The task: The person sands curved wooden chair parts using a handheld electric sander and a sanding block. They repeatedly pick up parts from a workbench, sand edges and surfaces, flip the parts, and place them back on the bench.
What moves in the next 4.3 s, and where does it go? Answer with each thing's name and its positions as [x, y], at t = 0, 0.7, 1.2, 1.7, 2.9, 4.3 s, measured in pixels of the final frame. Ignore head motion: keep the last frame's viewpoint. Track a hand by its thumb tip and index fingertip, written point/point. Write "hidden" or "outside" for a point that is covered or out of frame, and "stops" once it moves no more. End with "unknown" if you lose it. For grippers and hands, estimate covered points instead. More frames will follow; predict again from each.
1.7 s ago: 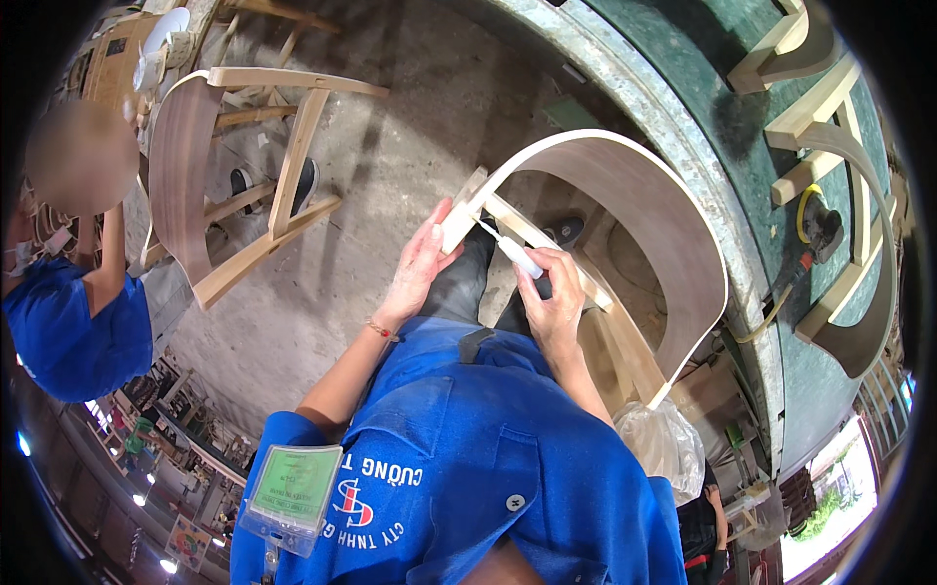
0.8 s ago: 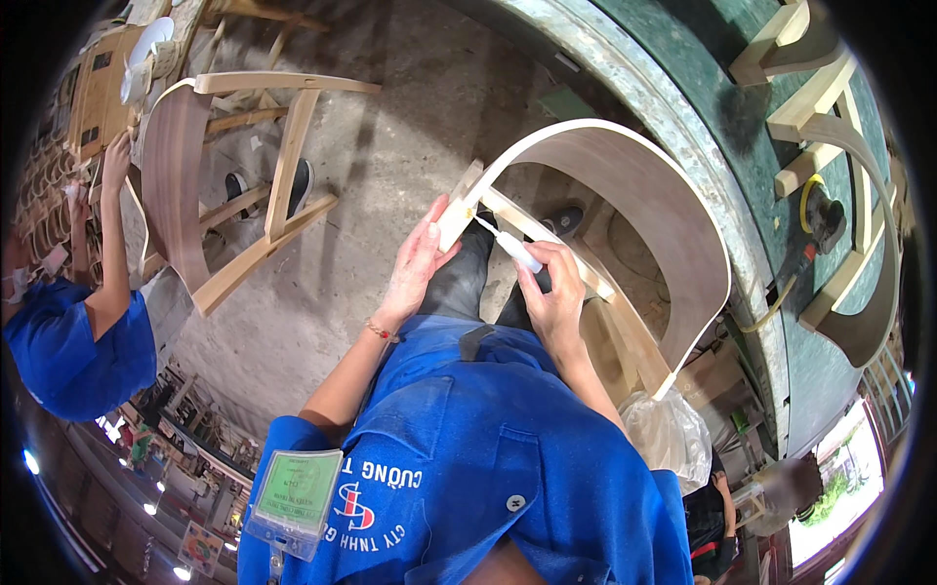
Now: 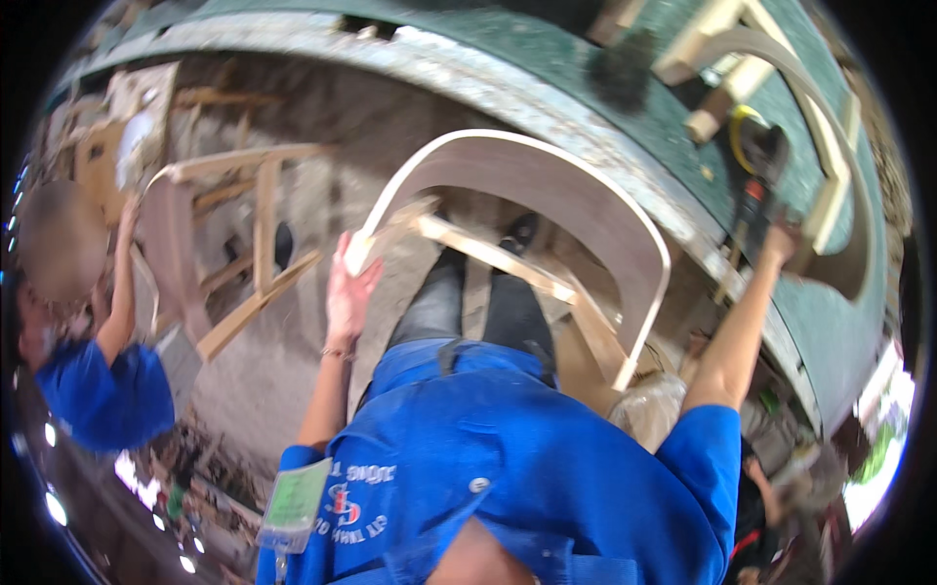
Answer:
curved wooden chair back frame: [542, 183] [541, 169] [581, 194] [587, 199] [583, 194] [530, 182]
handheld sander with yellow pad: [758, 146] [575, 252] [333, 257] [344, 260] [337, 255] [746, 244]
left hand: [336, 255]/[348, 235] [356, 249]/[373, 236] [356, 252]/[382, 244] [365, 260]/[388, 248] [357, 255]/[380, 246] [407, 183]/[400, 176]
right hand: [775, 207]/[789, 202] [589, 277]/[619, 214] [357, 308]/[318, 257] [370, 323]/[330, 270] [359, 311]/[306, 271] [758, 250]/[790, 249]

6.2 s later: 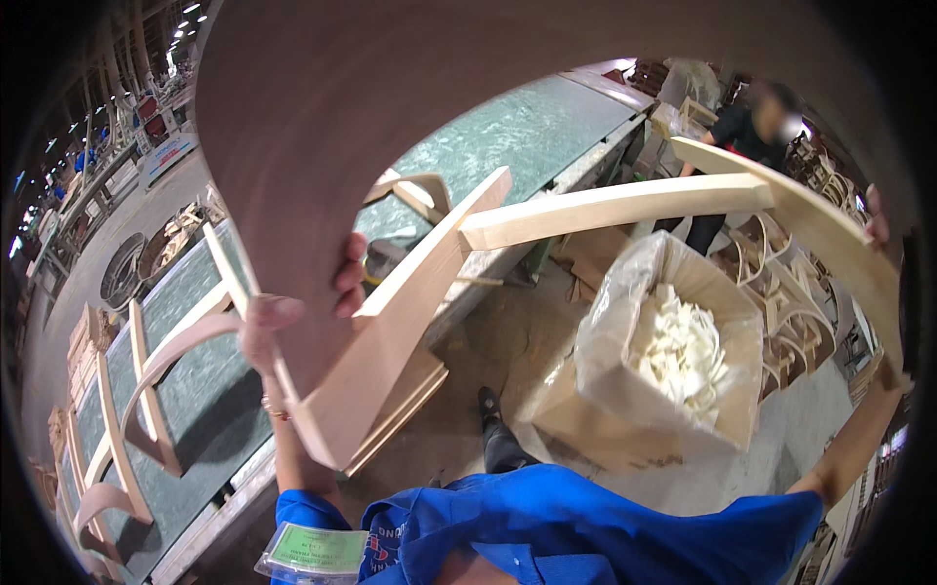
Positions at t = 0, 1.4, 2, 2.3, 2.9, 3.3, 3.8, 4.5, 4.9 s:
curved wooden chair back frame: [395, 73] [477, 140] [477, 140] [477, 140] hidden hidden hidden hidden hidden
curved wooden chair back frame: [164, 355] [164, 355] [164, 355] [164, 355] [181, 336] [166, 390] [143, 431] [161, 432] [168, 483]
small white glue bottle: hidden [403, 222] [414, 243] [376, 286] hidden hidden hidden hidden hidden
left hand: [279, 309]/[330, 221] [361, 329]/[357, 327] [277, 432]/[262, 444] [245, 491]/[255, 516] [233, 502]/[244, 513] [237, 507]/[249, 518] [241, 501]/[254, 514] [192, 551]/[199, 570] [198, 564]/[200, 568]
right hand: [891, 204]/[857, 177] [419, 239]/[402, 225] [416, 243]/[410, 236] [381, 288]/[382, 281] [256, 297]/[263, 282] [230, 329]/[234, 313] [197, 375]/[196, 354] [201, 362]/[198, 337] [193, 388]/[187, 358]

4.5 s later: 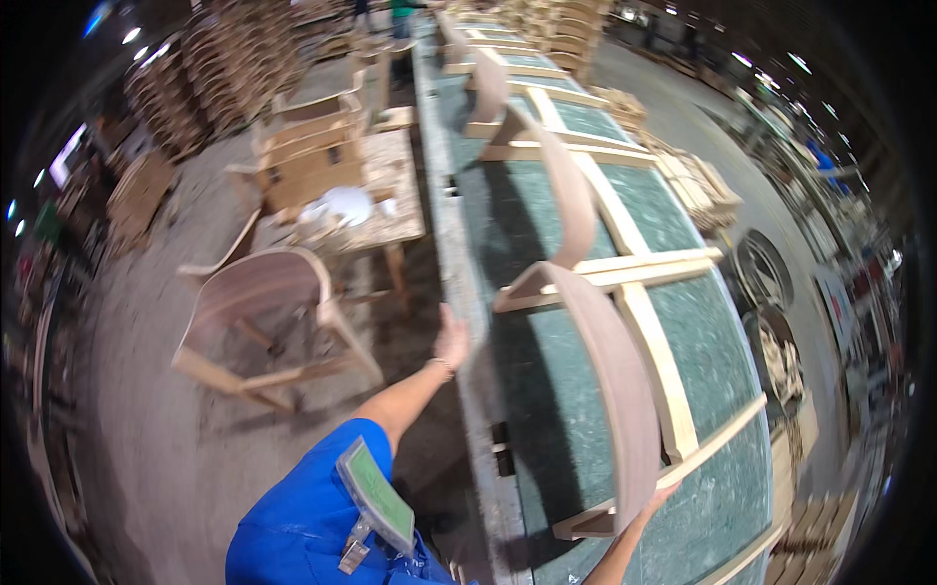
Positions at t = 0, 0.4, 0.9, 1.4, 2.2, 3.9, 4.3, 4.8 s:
curved wooden chair back frame: [618, 373] [554, 370] [520, 192] [525, 137] stops
long wooden sanding block with thin stick: outside outside outside outside outside outside outside [681, 547]
left hand: [465, 319]/[441, 303] [447, 313]/[444, 301] [436, 337]/[422, 326] [442, 321]/[430, 308] outside [480, 450]/[486, 450] [497, 530]/[504, 528] [420, 501]/[427, 496]
right hand: [659, 472]/[685, 468] [640, 462]/[673, 456] [588, 269]/[622, 278] [486, 219]/[482, 209] outside [536, 533]/[526, 529] outside [637, 557]/[673, 566]

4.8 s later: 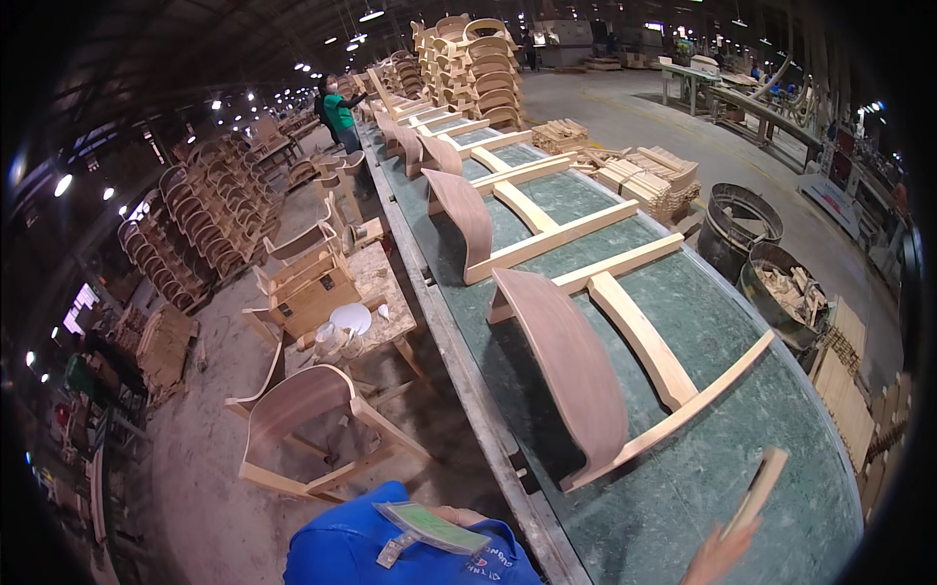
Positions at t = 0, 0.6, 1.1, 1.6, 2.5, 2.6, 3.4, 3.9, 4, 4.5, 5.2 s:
curved wooden chair back frame: [568, 358] [568, 358] [568, 358] [568, 358] [568, 358] [568, 358] [568, 358] [568, 358] [568, 358] [568, 358] [523, 282]
small white glue bottle: outside outside outside outside outside outside outside [724, 582] stops
long wooden sanding block with thin stick: [753, 500] [710, 514] [710, 514] [710, 514] [710, 514] [710, 514] [702, 516] [716, 486] [713, 497] [696, 508] [696, 508]
left hand: [487, 530]/[495, 525] [443, 463]/[446, 465] [485, 478]/[494, 473] [456, 476]/[459, 477] [490, 526]/[498, 531] [490, 529]/[500, 533] [711, 520]/[731, 480] [686, 508]/[712, 481] [678, 536]/[709, 510] [590, 516]/[590, 492] [462, 293]/[553, 310]
right hand: [711, 526]/[752, 522] [601, 480]/[637, 477] [605, 486]/[629, 486] [606, 494]/[618, 494] outside outside outside unknown

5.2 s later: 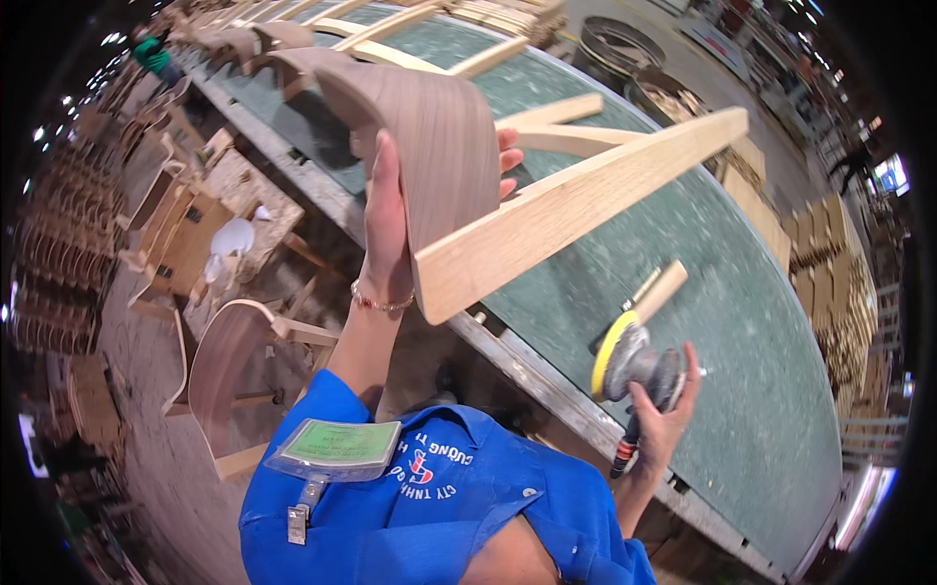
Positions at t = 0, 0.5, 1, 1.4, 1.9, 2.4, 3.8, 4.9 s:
curved wooden chair back frame: [417, 124] [372, 88] [336, 86] [344, 68] [355, 52] [355, 53] [359, 50] [363, 50]
handheld sander with yellow pad: [638, 366] [451, 226] [565, 308] [571, 292] [580, 292] [580, 293] [584, 297] [586, 301]
left hand: [387, 128]/[500, 126] [357, 79]/[456, 68] [349, 52]/[434, 48] [346, 31]/[436, 26] [348, 23]/[440, 19] [349, 22]/[436, 18] [343, 16]/[437, 10] [347, 14]/[440, 6]
right hand: [632, 388]/[685, 347] [500, 285]/[454, 185] [578, 303]/[611, 262] [574, 294]/[592, 261] [580, 298]/[596, 266] [581, 299]/[597, 268] [586, 303]/[604, 273] [589, 306]/[607, 275]

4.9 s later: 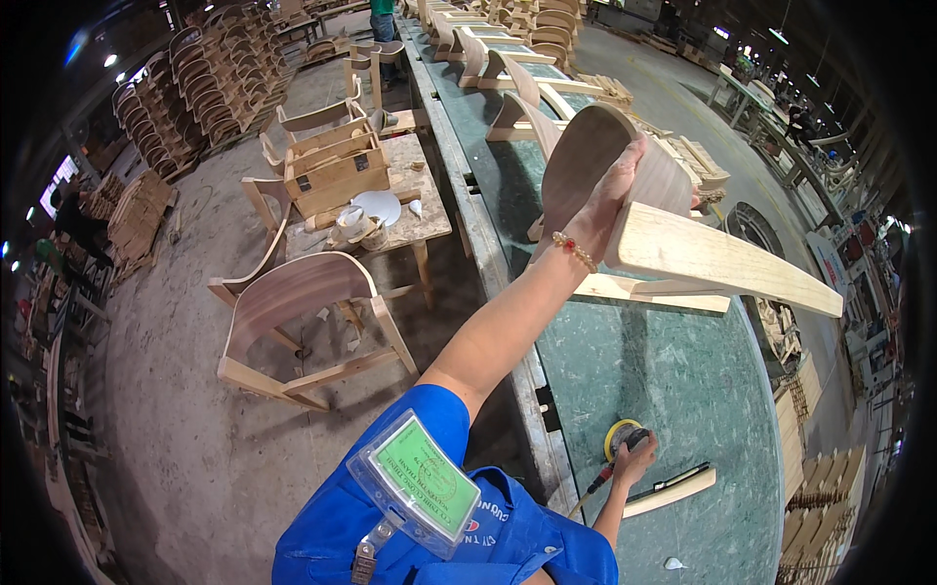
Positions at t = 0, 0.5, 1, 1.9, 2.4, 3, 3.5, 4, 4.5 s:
curved wooden chair back frame: [608, 154] [616, 159] [656, 229] [710, 384] [690, 307] [635, 375] [632, 379] [625, 355] [634, 342]
handheld sander with yellow pad: [628, 442] [625, 443] [636, 461] [636, 461] [636, 461] [636, 461] [636, 461] [626, 456] [735, 460]
small white glue bottle: [674, 563] [674, 563] [674, 563] [674, 563] [674, 563] [677, 565] [692, 476] [684, 482] [684, 482]
left hand: [634, 132]/[687, 172] [634, 134]/[689, 179] [650, 201]/[695, 243] [609, 228]/[639, 244] [719, 137]/[727, 159] [634, 384]/[660, 308] [629, 425]/[675, 352] [624, 400]/[666, 355] [621, 366]/[640, 354]
right hand: [626, 447]/[655, 430] [623, 449]/[654, 434] [621, 430]/[645, 403] [640, 566]/[635, 543] [597, 443]/[595, 435] [671, 556]/[675, 556] [682, 467]/[687, 460] [625, 457]/[655, 450] [715, 464]/[768, 429]

